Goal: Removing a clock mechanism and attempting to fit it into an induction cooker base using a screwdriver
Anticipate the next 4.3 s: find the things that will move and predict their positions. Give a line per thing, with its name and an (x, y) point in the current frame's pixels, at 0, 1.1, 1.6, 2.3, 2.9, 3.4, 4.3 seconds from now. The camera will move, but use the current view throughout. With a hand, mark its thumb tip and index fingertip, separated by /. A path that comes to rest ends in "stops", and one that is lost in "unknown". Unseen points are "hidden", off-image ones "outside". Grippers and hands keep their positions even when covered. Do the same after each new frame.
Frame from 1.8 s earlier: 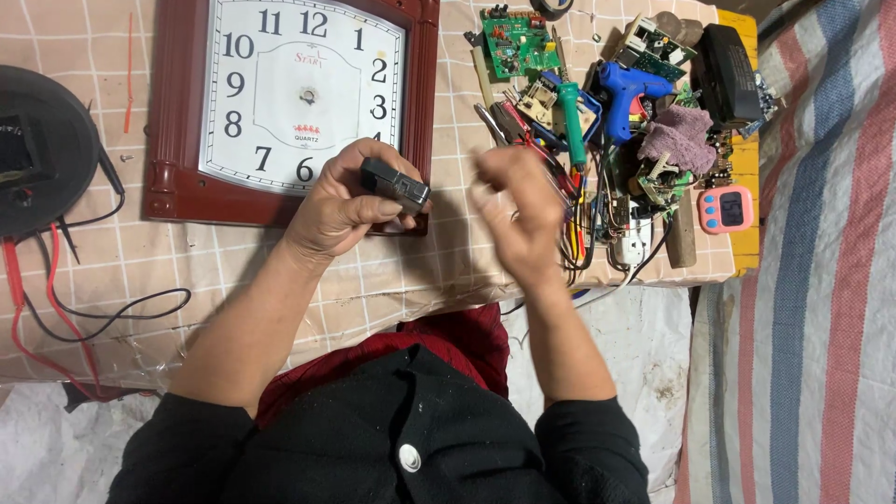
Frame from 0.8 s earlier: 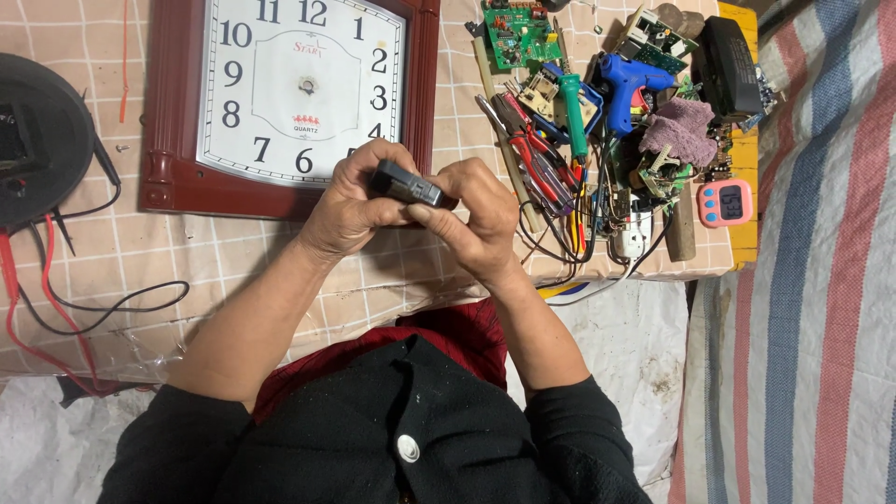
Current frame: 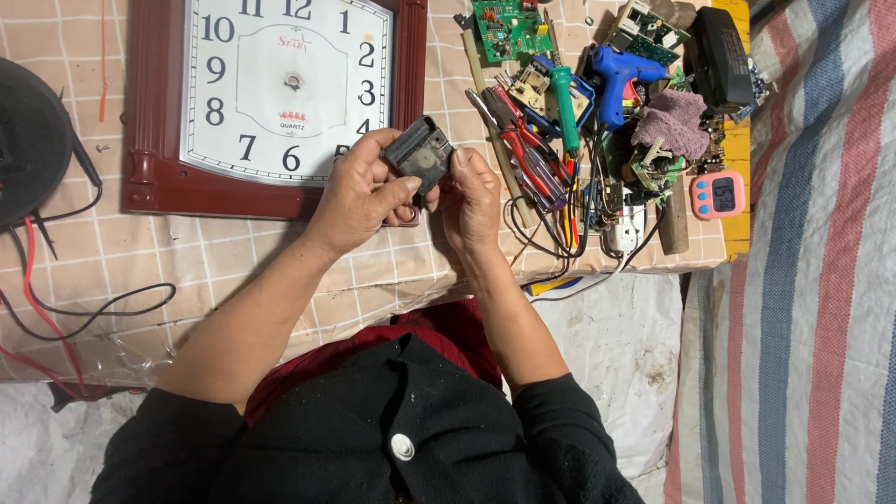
black clock mechanism: (420, 154) (410, 166) (411, 165) (407, 190) (405, 194) (407, 196) (404, 160)
left hand: (417, 183)/(412, 146) (390, 147)/(402, 146) (417, 188)/(414, 149) (431, 202)/(427, 173) (431, 205)/(428, 182) (435, 207)/(431, 182) (398, 158)/(411, 128)
right hand: (457, 151)/(446, 167) (441, 161)/(430, 153) (425, 183)/(436, 151) (417, 199)/(421, 172) (415, 202)/(416, 178) (415, 205)/(414, 178) (416, 182)/(430, 160)

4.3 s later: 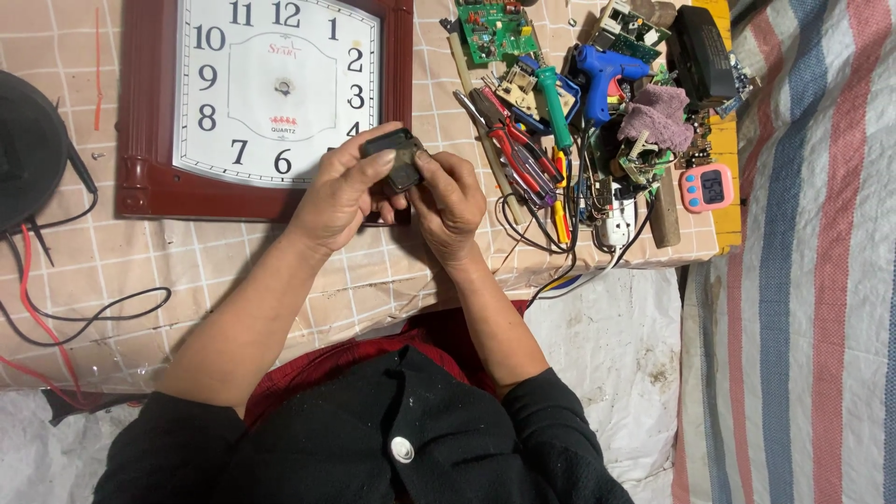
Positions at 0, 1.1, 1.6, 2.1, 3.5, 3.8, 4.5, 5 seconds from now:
black clock mechanism: (395, 158) (365, 133) (365, 134) (367, 138) (353, 133) (355, 136) (351, 131) (361, 140)
green-handled soldering iron: (547, 78) (557, 73) (545, 72) (531, 66) (469, 178) (468, 183) (510, 174) (481, 186)
left hand: (388, 156)/(401, 128) (383, 151)/(368, 131) (383, 147)/(368, 128) (381, 151)/(368, 129) (356, 143)/(352, 115) (359, 145)/(359, 119) (365, 145)/(353, 114) (372, 143)/(365, 123)
right hand: (408, 180)/(420, 158) (566, 103)/(571, 89) (565, 111)/(558, 75) (556, 101)/(539, 69) (494, 211)/(494, 182) (495, 217)/(492, 192) (531, 211)/(534, 187) (506, 221)/(505, 196)

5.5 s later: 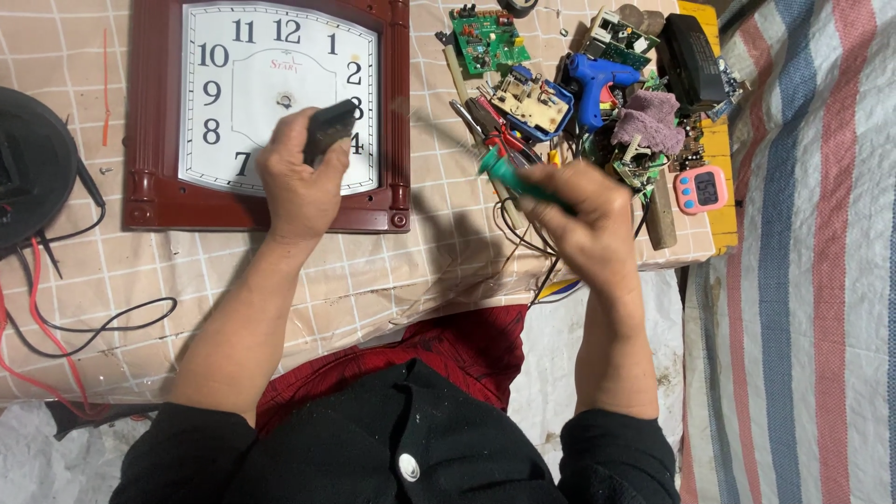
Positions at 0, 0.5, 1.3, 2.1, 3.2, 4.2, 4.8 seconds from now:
black clock mechanism: (330, 127) (347, 134) (344, 136) (346, 140) stops
green-handled soldering iron: (494, 164) (535, 83) (531, 84) (457, 171) (443, 191) (445, 193) (457, 183)
left hand: (340, 137)/(331, 113) (352, 145)/(340, 122) (353, 145)/(341, 121) (351, 147)/(347, 127) (351, 150)/(351, 127) stops
right hand: (520, 201)/(521, 176) (555, 107)/(546, 83) (551, 109)/(541, 85) (482, 198)/(479, 176) (472, 221)/(469, 200) (467, 225)/(462, 198) (478, 216)/(473, 189)

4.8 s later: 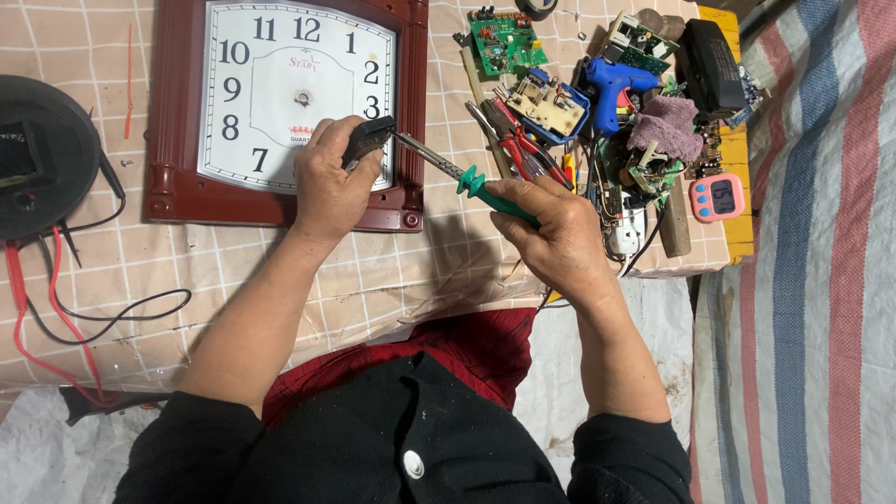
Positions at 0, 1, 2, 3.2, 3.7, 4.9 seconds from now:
green-handled soldering iron: (473, 182) (555, 80) (513, 158) (470, 190) (464, 194) (474, 199)
left hand: (372, 149)/(370, 126) (376, 144)/(362, 113) (374, 137)/(363, 115) (379, 148)/(370, 126) (382, 151)/(374, 131) (393, 156)/(383, 133)
right hand: (493, 215)/(489, 188) (571, 104)/(566, 81) (529, 195)/(527, 165) (494, 225)/(488, 199) (486, 229)/(480, 205) (493, 230)/(492, 206)

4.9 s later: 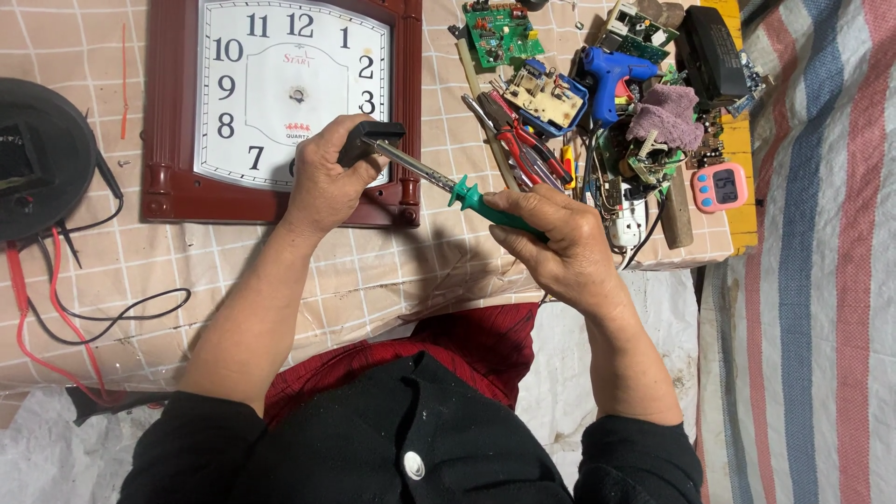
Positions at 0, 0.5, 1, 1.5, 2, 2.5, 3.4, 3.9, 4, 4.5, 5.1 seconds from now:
black clock mechanism: (371, 139) (372, 140) (368, 136) (362, 133) (357, 130) (350, 127) (342, 119) (335, 116) (337, 117) (335, 121) (339, 125)
green-handled soldering iron: (466, 195) (469, 195) (470, 194) (473, 185) (476, 185) (558, 91) (535, 82) (528, 81) (529, 79) (454, 187) (440, 177)
left hand: (387, 153)/(376, 130) (390, 156)/(378, 131) (382, 148)/(372, 125) (373, 139)/(362, 120) (370, 134)/(358, 112) (368, 137)/(355, 116) (361, 130)/(347, 122) (359, 126)/(344, 112) (360, 127)/(344, 109) (356, 135)/(336, 107) (359, 137)/(342, 110)
right hand: (486, 225)/(484, 201) (491, 227)/(489, 203) (496, 227)/(491, 202) (498, 220)/(493, 195) (503, 221)/(494, 194) (575, 117)/(567, 98) (546, 110)/(543, 90) (539, 107)/(534, 89) (540, 110)/(538, 88) (475, 228)/(471, 197) (463, 214)/(457, 187)

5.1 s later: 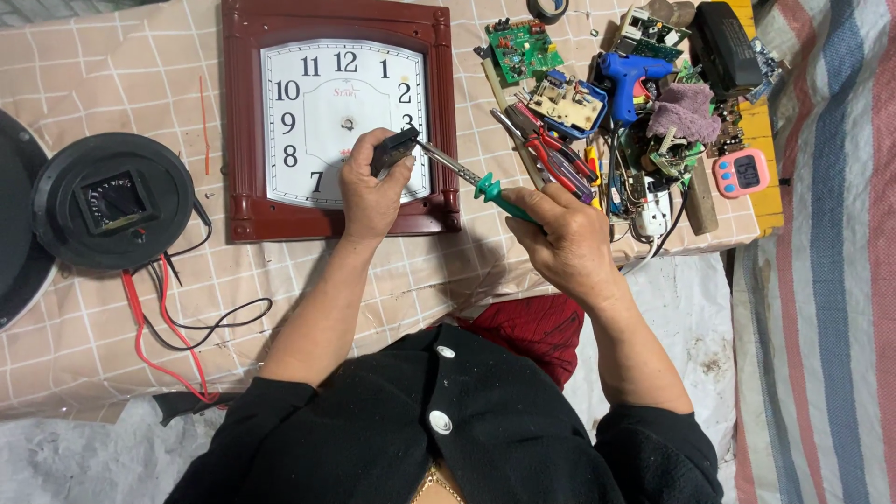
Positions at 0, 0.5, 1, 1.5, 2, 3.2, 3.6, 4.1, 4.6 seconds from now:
green-handled soldering iron: (489, 189) (477, 202) (475, 207) (479, 210) (500, 202) (479, 216) stops
left hand: (410, 157)/(396, 136) (414, 158)/(406, 131) (419, 159)/(408, 133) (421, 161)/(411, 136) (417, 159)/(409, 136) (419, 165)/(413, 139) stops
right hand: (511, 219)/(505, 196) (500, 233)/(494, 212) (495, 238)/(490, 218) (498, 240)/(496, 219) (519, 233)/(519, 210) (498, 244)/(496, 219) (498, 242)/(495, 219) (504, 249)/(500, 223) (504, 248)/(500, 222)

